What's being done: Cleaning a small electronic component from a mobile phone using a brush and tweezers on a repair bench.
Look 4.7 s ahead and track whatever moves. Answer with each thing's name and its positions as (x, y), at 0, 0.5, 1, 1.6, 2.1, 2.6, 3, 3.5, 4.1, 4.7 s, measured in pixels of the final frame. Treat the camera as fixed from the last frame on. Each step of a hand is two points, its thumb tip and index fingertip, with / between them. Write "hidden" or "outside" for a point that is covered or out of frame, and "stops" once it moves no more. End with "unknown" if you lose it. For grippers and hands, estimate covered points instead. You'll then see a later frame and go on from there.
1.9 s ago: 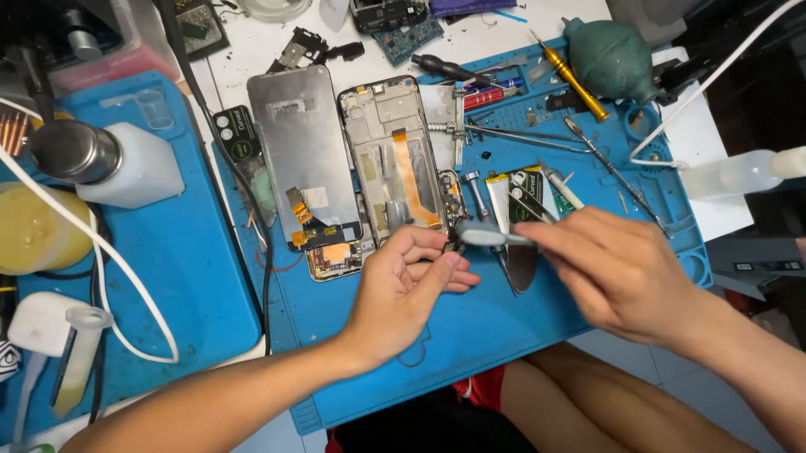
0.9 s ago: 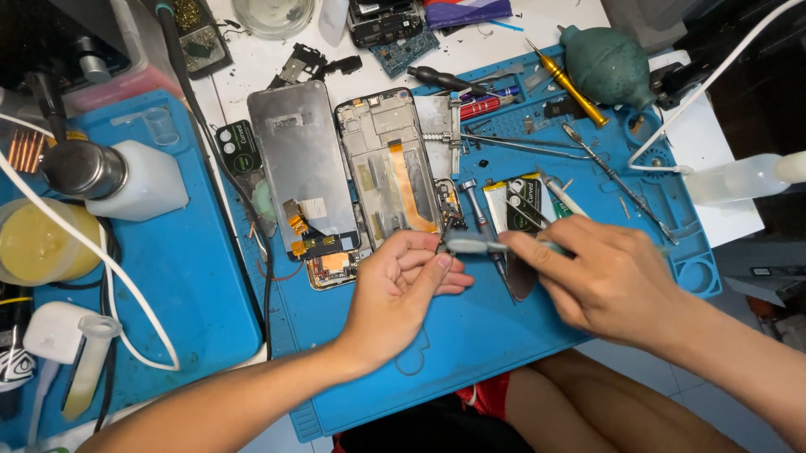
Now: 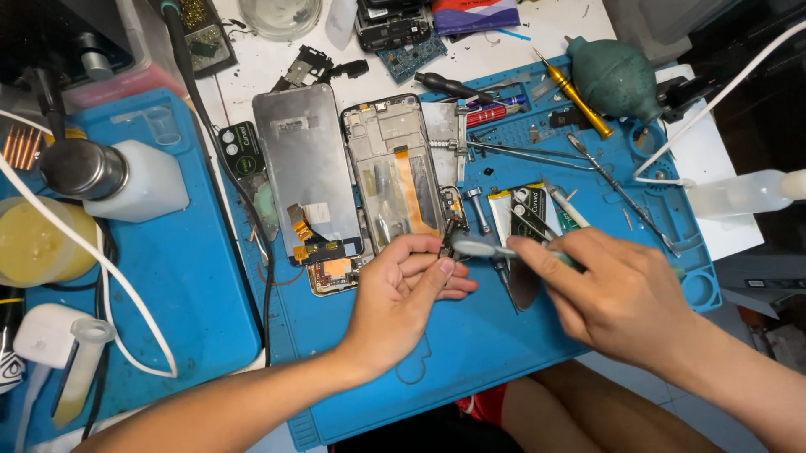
right hand: (541, 270)/(514, 241) (539, 269)/(511, 244) (544, 275)/(507, 252) (560, 260)/(518, 227) (549, 278)/(515, 241) (574, 260)/(523, 227) (556, 273)/(518, 238) (549, 277)/(507, 245) (556, 260)/(521, 234) (543, 288)/(514, 253)

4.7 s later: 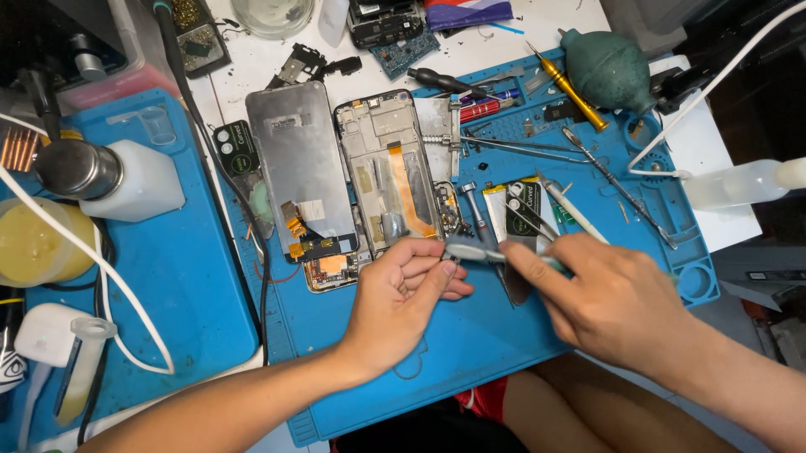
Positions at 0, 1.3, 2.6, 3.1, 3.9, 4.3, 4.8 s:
white and green toothbrush: (550, 263) (576, 263) (552, 253) (547, 268) (554, 274) (569, 234) (586, 184)
small black circuit board: (450, 255) (457, 253) (453, 253) (451, 255) (449, 258) (455, 250) (456, 317)
left hand: (450, 268)/(451, 255) (453, 274)/(455, 257) (451, 273)/(444, 267) (450, 270)/(446, 262) (451, 274)/(449, 264) (451, 272)/(449, 262) (442, 322)/(447, 318)
right hand: (540, 283)/(510, 248) (572, 269)/(535, 244) (551, 262)/(532, 229) (540, 281)/(513, 247) (544, 289)/(510, 259) (575, 254)/(534, 226) (594, 207)/(583, 156)

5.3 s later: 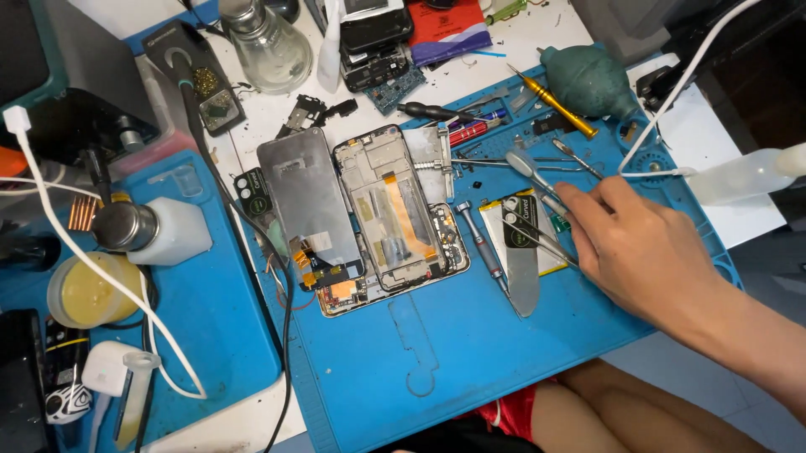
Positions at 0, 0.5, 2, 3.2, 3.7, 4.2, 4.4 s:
white and green toothbrush: (569, 208) (577, 204) (587, 261) (597, 261) (597, 275) (558, 272) (553, 269)
small black circuit board: hidden hidden (460, 288) (469, 281) (484, 290) (491, 299) (489, 301)
right hand: (572, 221)/(559, 187) (579, 227)/(573, 189) (586, 284)/(556, 248) (603, 282)/(590, 233) (568, 295)/(552, 283) (516, 305)/(513, 280) (510, 303)/(511, 283)

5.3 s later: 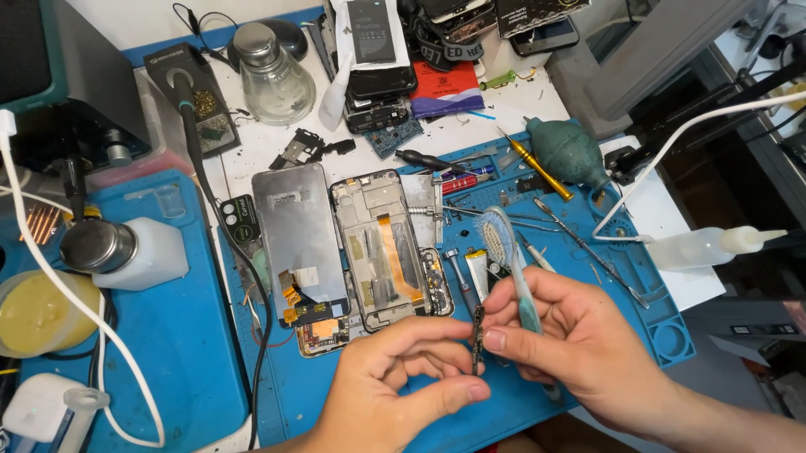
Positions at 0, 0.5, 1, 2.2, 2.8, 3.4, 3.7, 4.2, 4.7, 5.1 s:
white and green toothbrush: (525, 306) (524, 307) (522, 306) (518, 364) (509, 380) (567, 320) (566, 313) (566, 286) (476, 286) (498, 346)
small black circuit board: (477, 338) (473, 336) (471, 338) (473, 327) (478, 328) (470, 321) (471, 322) (448, 310) (407, 316) (403, 329)
left hand: (479, 391)/(470, 329) (474, 386)/(467, 327) (469, 375)/(468, 325) (456, 355)/(469, 319) (460, 355)/(473, 319) (454, 346)/(469, 309) (454, 346)/(468, 310) (447, 334)/(452, 312) (411, 335)/(425, 315) (392, 356)/(426, 290)
right hand: (489, 335)/(489, 315) (488, 333)/(488, 314) (485, 331)/(485, 311) (525, 352)/(487, 325) (506, 375)/(472, 353) (523, 337)/(525, 327) (519, 334)/(532, 334) (566, 286)/(533, 279) (484, 295)/(448, 262) (498, 350)/(465, 316)

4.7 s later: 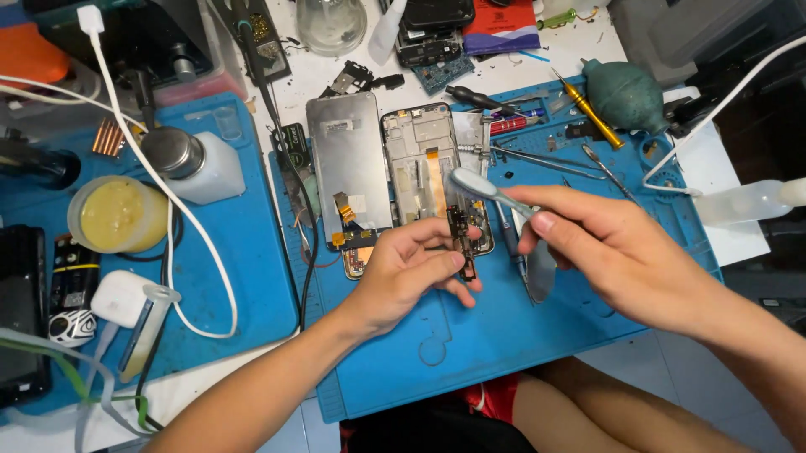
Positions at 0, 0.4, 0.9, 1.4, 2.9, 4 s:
white and green toothbrush: (535, 214) (556, 267) (546, 250) (543, 244) (548, 224) (538, 221)
small black circuit board: (461, 243) (460, 251) (448, 237) (451, 242) (435, 230) (441, 231)
left hand: (464, 259)/(478, 243) (451, 272)/(482, 218) (438, 257)/(462, 190) (443, 262)/(466, 194) (433, 244)/(445, 195) (430, 245)/(448, 188)
right hand: (545, 221)/(507, 192) (556, 270)/(524, 239) (543, 250)/(516, 241) (538, 244)/(510, 238) (529, 228)/(488, 210) (540, 233)/(507, 209)

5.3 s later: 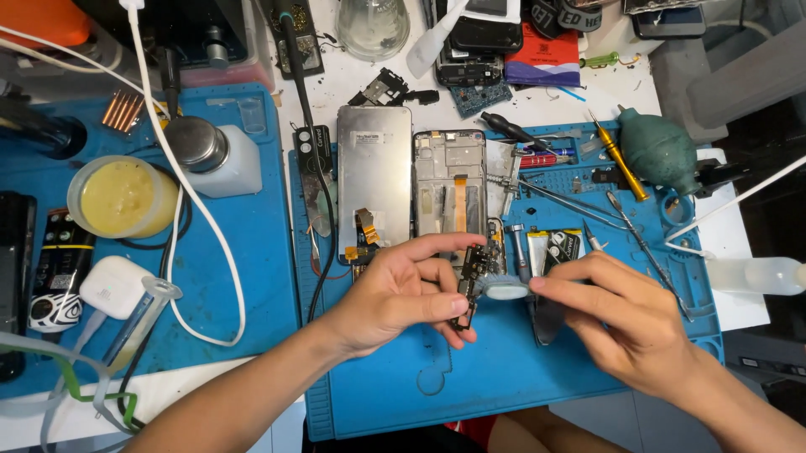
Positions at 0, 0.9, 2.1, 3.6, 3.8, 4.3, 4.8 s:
white and green toothbrush: (573, 296) (572, 291) (565, 290) (580, 299) (593, 296) (582, 306) (623, 237)
small black circuit board: (469, 287) (477, 281) (473, 281) (480, 274) (472, 285) (478, 275) (470, 279)
left hand: (463, 306)/(484, 237) (471, 321)/(490, 248) (466, 317)/(483, 252) (467, 298)/(482, 250) (466, 298)/(480, 253) (465, 296)/(481, 253) (461, 292)/(476, 268)
right hand: (565, 297)/(537, 279) (567, 297)/(539, 275) (563, 299)/(538, 276) (544, 307)/(529, 282) (553, 304)/(537, 278) (577, 308)/(549, 279) (620, 245)/(607, 217)

